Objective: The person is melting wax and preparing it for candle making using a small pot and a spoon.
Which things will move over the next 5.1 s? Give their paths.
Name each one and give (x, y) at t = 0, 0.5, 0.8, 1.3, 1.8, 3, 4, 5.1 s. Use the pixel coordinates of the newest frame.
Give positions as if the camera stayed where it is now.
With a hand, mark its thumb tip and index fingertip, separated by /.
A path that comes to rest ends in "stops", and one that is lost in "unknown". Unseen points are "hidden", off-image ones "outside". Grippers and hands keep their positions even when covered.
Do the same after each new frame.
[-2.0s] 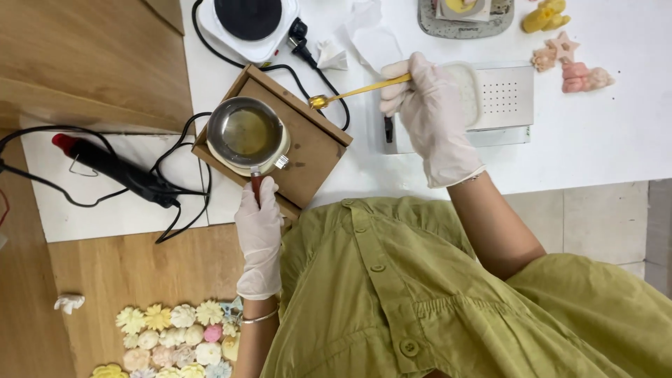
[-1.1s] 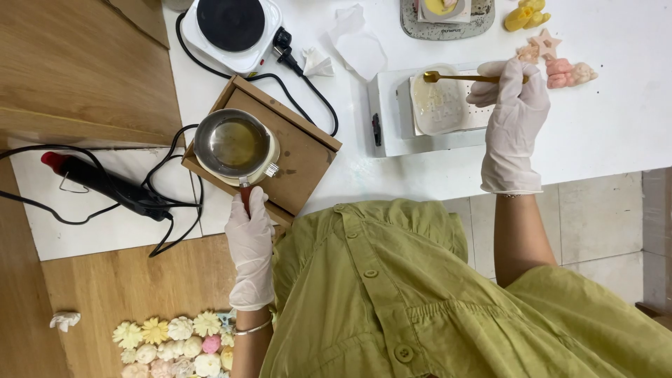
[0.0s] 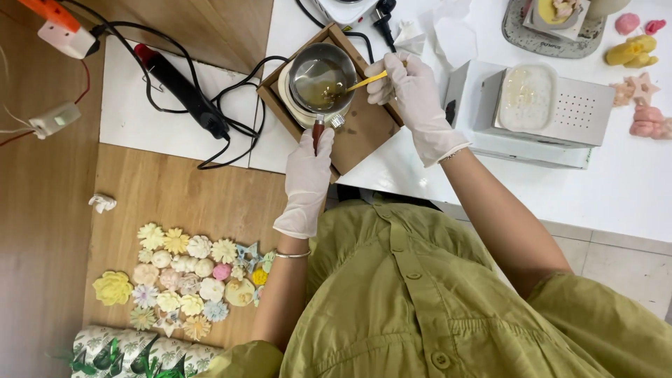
long gold spoon: (364, 82) (366, 80) (416, 72) (582, 80) (589, 68) (379, 83) (452, 73) (598, 74)
right hand: (393, 54)/(376, 72) (414, 43)/(391, 66) (479, 40)/(445, 60) (660, 73)/(617, 77) (665, 45)/(624, 67) (409, 51)/(390, 71) (515, 46)/(479, 63) outside/(635, 73)

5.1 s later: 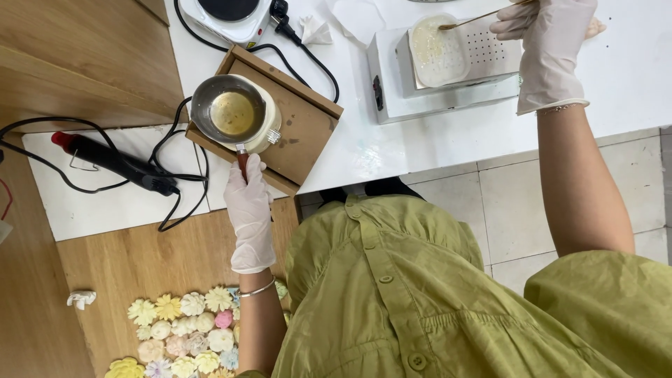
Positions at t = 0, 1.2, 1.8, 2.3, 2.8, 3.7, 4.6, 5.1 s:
long gold spoon: (487, 15) (269, 105) (288, 90) (427, 37) (494, 23) (458, 11) (274, 106) (314, 76)
right hand: outside/(520, 2) (289, 59)/(280, 85) (327, 32)/(311, 65) outside/(461, 19) outside/(530, 19) outside (296, 56)/(289, 81) (360, 21)/(340, 52)

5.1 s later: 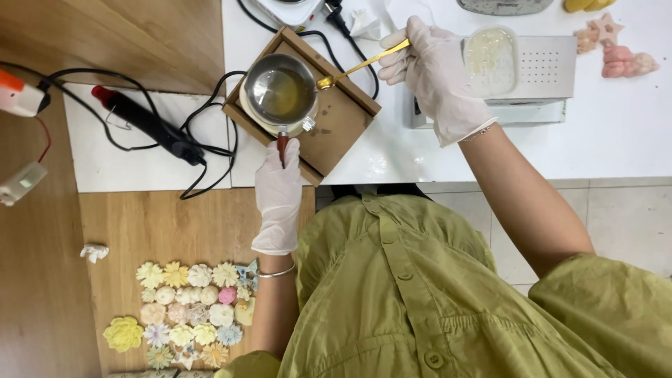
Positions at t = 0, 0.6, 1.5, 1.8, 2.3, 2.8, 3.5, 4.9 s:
small steel pot with wooden handle: (280, 89) (278, 89) (278, 91) (279, 93) (276, 88) (217, 83) (220, 90) (244, 37)
long gold spoon: (365, 63) (562, 43) (564, 29) (373, 79) (310, 90) (251, 78) stops
large white tissue: (406, 13) (406, 13) (406, 13) (406, 13) (406, 13) (406, 13) (406, 13) (306, 53)
left hand: (295, 142)/(292, 150) (293, 142)/(289, 144) (293, 143)/(285, 147) (295, 144)/(289, 148) (292, 140)/(291, 143) (242, 140)/(255, 155) (243, 145)/(258, 160) (281, 99)/(291, 101)
right hand: (419, 15)/(391, 44) (632, 21)/(595, 39) (602, 18)/(570, 35) (422, 46)/(399, 62) (335, 49)/(326, 72) (315, 118)/(320, 122) (317, 124)/(334, 127) (305, 75)/(305, 56)

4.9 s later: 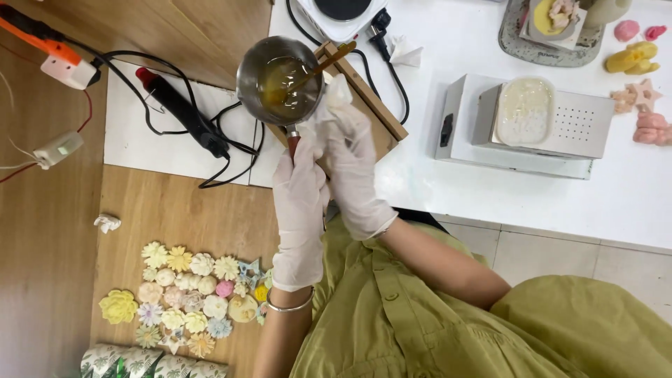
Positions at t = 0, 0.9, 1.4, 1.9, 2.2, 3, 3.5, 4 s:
small steel pot with wooden handle: (280, 81) (264, 127) (262, 135) (263, 128) (253, 119) (285, 149) (340, 177) (327, 142)
large white tissue: (336, 105) (262, 176) (314, 168) (312, 108) (295, 141) (272, 104) (291, 169) (280, 166)
left hand: (303, 144)/(313, 146) (291, 186)/(301, 193) (285, 189)/(294, 193) (293, 178)/(302, 190) (285, 173)/(292, 165) (296, 208)/(301, 225) (312, 252)/(322, 258) (317, 211)/(320, 195)
right hand: (331, 127)/(335, 107) (300, 118)/(279, 126) (323, 154)/(309, 153) (309, 134)/(310, 108) (297, 165)/(296, 133) (287, 103)/(283, 107) (295, 148)/(303, 158) (322, 176)/(295, 172)

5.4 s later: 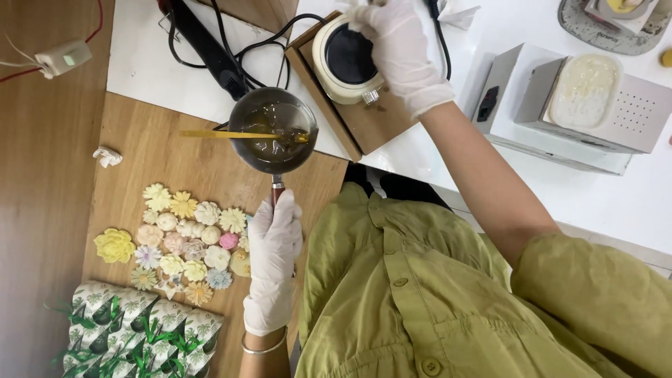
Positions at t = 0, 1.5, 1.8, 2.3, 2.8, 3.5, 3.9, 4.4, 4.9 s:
small steel pot with wooden handle: (273, 130) (302, 106) (306, 96) (350, 34) (355, 40) (366, 46) (372, 47) stops
long gold spoon: (244, 134) (244, 134) (244, 134) (244, 134) (244, 134) (382, 9) (433, 39) (418, 49) (484, 39)
large white tissue: (359, 15) (329, 51) (360, 19) (481, 48) hidden hidden (486, 52) stops
left hand: (286, 194)/(290, 204) (307, 173)/(310, 184) (312, 161)/(316, 173) (349, 99)/(350, 116) (354, 99)/(357, 109) (361, 107)/(360, 110) (366, 108)/(360, 112) (367, 107)/(357, 114) (366, 111)/(359, 119)
right hand: (360, 14)/(357, 19) (342, 56)/(346, 64) (369, 31)/(365, 36) (500, 44)/(501, 31) outside outside (465, 3)/(466, 5) (450, 14)/(450, 18) (543, 12)/(533, 14)

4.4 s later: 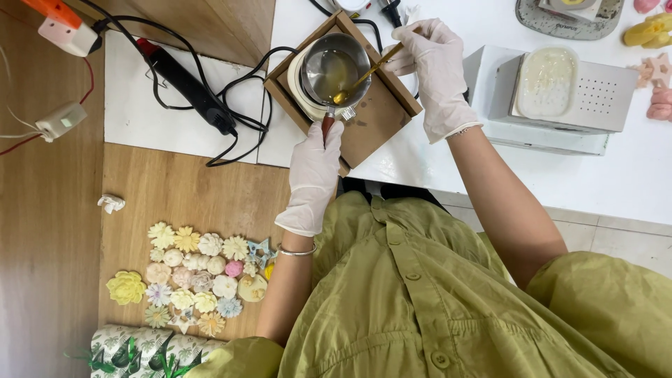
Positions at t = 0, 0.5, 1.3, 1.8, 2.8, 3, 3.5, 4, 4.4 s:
long gold spoon: (376, 66) (438, 48) (659, 79) (633, 73) (376, 74) (388, 69) (535, 51) (655, 101) (657, 82)
right hand: (402, 30)/(403, 34) (485, 17)/(477, 19) outside (641, 67)/(635, 76) (404, 49)/(387, 59) (420, 46)/(405, 54) (575, 40)/(549, 41) outside outside/(654, 83)

